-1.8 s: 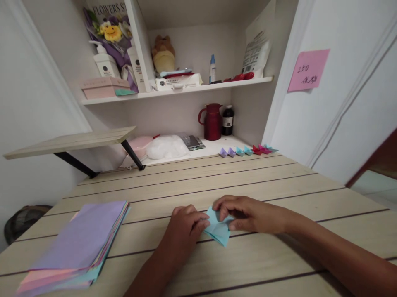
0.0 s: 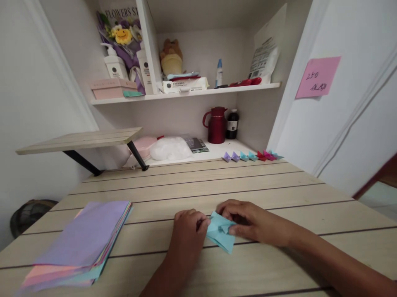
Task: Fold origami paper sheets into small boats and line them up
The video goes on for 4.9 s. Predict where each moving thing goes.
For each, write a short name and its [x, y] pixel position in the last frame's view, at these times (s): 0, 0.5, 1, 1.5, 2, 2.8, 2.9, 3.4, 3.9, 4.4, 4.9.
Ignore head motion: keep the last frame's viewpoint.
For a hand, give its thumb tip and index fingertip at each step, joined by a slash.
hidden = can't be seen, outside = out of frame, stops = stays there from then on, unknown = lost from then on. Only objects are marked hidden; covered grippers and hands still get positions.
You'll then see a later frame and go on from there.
light blue folded origami paper: [221, 232] [221, 231] [224, 231] [221, 220] [215, 217] [218, 234] [219, 234] [223, 241] [215, 205] [218, 203] [213, 215]
left hand: [207, 222]/[210, 229] [207, 223]/[210, 228] [218, 228]/[228, 225] [213, 240]/[225, 223] [187, 236]/[196, 219] [214, 228]/[210, 214] [215, 230]/[209, 218] [214, 231]/[211, 226] [210, 204]/[205, 210] [210, 208]/[206, 213] [203, 218]/[208, 205]
right hand: [231, 234]/[228, 228] [221, 219]/[228, 221] [222, 211]/[225, 214] [223, 204]/[216, 203] [221, 207]/[212, 204] [215, 222]/[209, 202] [216, 223]/[210, 205] [216, 227]/[217, 224] [215, 215]/[212, 205] [218, 205]/[223, 210] [222, 212]/[221, 221]

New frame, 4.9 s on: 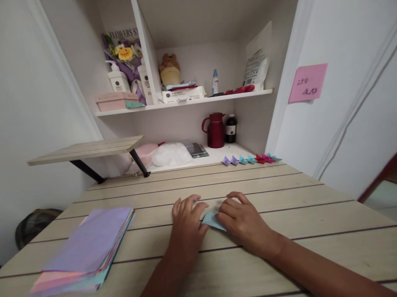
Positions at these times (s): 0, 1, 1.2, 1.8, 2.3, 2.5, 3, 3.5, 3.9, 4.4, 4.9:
light blue folded origami paper: [213, 219] [212, 217] [211, 219] [215, 218] [214, 219] [210, 220] [206, 224] [204, 219] [203, 217] [208, 203] [207, 204]
left hand: [203, 222]/[208, 208] [206, 222]/[205, 228] [205, 225]/[202, 230] [204, 226]/[215, 217] [204, 227]/[215, 217] [208, 231]/[214, 214] [208, 234]/[210, 214] [198, 225]/[197, 226] [198, 215]/[200, 220] [212, 214]/[198, 193] [207, 204]/[205, 199]
right hand: [221, 215]/[221, 224] [218, 214]/[221, 218] [217, 214]/[223, 217] [225, 209]/[227, 208] [225, 212]/[219, 217] [222, 219]/[213, 218] [213, 228]/[206, 221] [209, 227]/[207, 222] [209, 223]/[207, 220] [216, 202]/[213, 208] [218, 203]/[213, 206]

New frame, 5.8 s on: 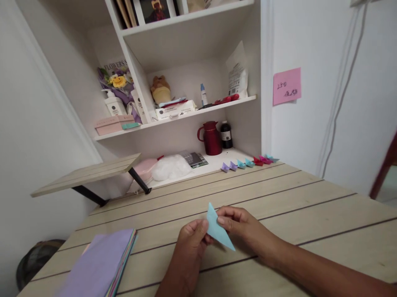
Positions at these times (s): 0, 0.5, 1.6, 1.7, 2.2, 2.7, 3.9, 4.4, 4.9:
light blue folded origami paper: [218, 229] [217, 230] [223, 239] [223, 238] [226, 240] [227, 239] [229, 244] [232, 244] [235, 246]
left hand: [208, 220]/[212, 236] [209, 221]/[214, 232] [214, 232]/[214, 233] [220, 236]/[215, 232] [221, 249]/[225, 239] [213, 242]/[217, 245] [231, 258]/[224, 239] [232, 254]/[233, 248] [226, 245]/[229, 251]
right hand: [218, 220]/[216, 226] [219, 218]/[217, 226] [227, 228]/[224, 229] [226, 231]/[223, 230] [233, 234]/[223, 233] [238, 236]/[226, 240] [238, 242]/[230, 246] [242, 240]/[235, 242] [236, 233]/[239, 241]

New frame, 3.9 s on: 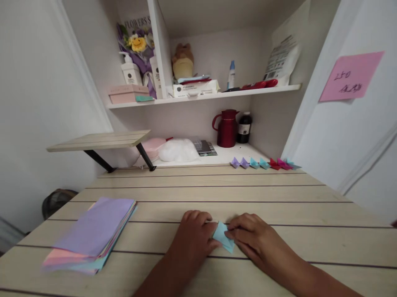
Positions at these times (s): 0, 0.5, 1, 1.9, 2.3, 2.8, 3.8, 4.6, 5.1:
light blue folded origami paper: [223, 236] [226, 237] [229, 239] [227, 239] [228, 238] [224, 238] [222, 239] [217, 231] [220, 218]
left hand: [222, 249]/[219, 230] [224, 246]/[227, 240] [220, 236]/[222, 242] [216, 235]/[223, 224] [219, 235]/[227, 228] [214, 242]/[220, 227] [214, 240]/[216, 223] [212, 229]/[214, 227] [215, 223]/[209, 206]
right hand: [234, 238]/[225, 238] [237, 236]/[230, 236] [233, 228]/[234, 235] [227, 223]/[238, 231] [240, 218]/[231, 220] [235, 244]/[221, 244] [223, 236]/[222, 228] [221, 230]/[225, 232] [221, 217]/[231, 220]

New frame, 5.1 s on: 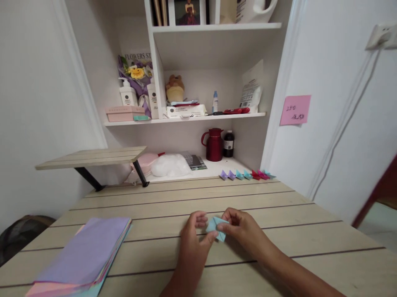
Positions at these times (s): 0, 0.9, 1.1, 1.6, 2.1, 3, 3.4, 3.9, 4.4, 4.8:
light blue folded origami paper: [216, 228] [216, 232] [214, 236] [215, 239] [213, 240] [217, 239] [215, 240] [215, 239] stops
left hand: [212, 234]/[206, 217] [208, 232]/[213, 241] [209, 238]/[212, 247] [207, 243]/[208, 248] [208, 241]/[206, 245] [210, 242]/[216, 233] [210, 242]/[217, 233] [212, 245]/[216, 235] [212, 249]/[215, 233] [211, 246]/[213, 235]
right hand: [218, 227]/[226, 228] [224, 233]/[220, 235] [223, 240]/[220, 244] [221, 235]/[222, 243] [216, 232]/[219, 234] [226, 227]/[227, 232] [226, 237]/[225, 236] [216, 240]/[222, 236] unknown

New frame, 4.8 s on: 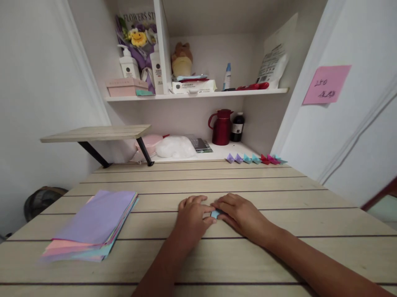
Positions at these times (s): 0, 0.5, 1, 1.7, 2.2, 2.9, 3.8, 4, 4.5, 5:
light blue folded origami paper: [215, 214] [216, 213] [212, 207] [211, 199] [210, 190] [216, 193] [216, 197] [216, 198] [215, 202] [221, 206]
left hand: [214, 221]/[216, 212] [207, 209]/[218, 209] [211, 211]/[216, 203] [214, 203]/[214, 205] [211, 194]/[209, 198] [192, 186]/[193, 191] [211, 196]/[207, 198] [212, 196]/[209, 200] [212, 198]/[211, 211] [214, 200]/[215, 213]
right hand: [219, 216]/[211, 209] [216, 220]/[216, 211] [219, 207]/[215, 209] [217, 201]/[217, 207] [211, 196]/[210, 202] [215, 201]/[223, 207] [216, 206]/[224, 211] [215, 206]/[225, 212] [226, 194]/[217, 187] [224, 199]/[212, 195]

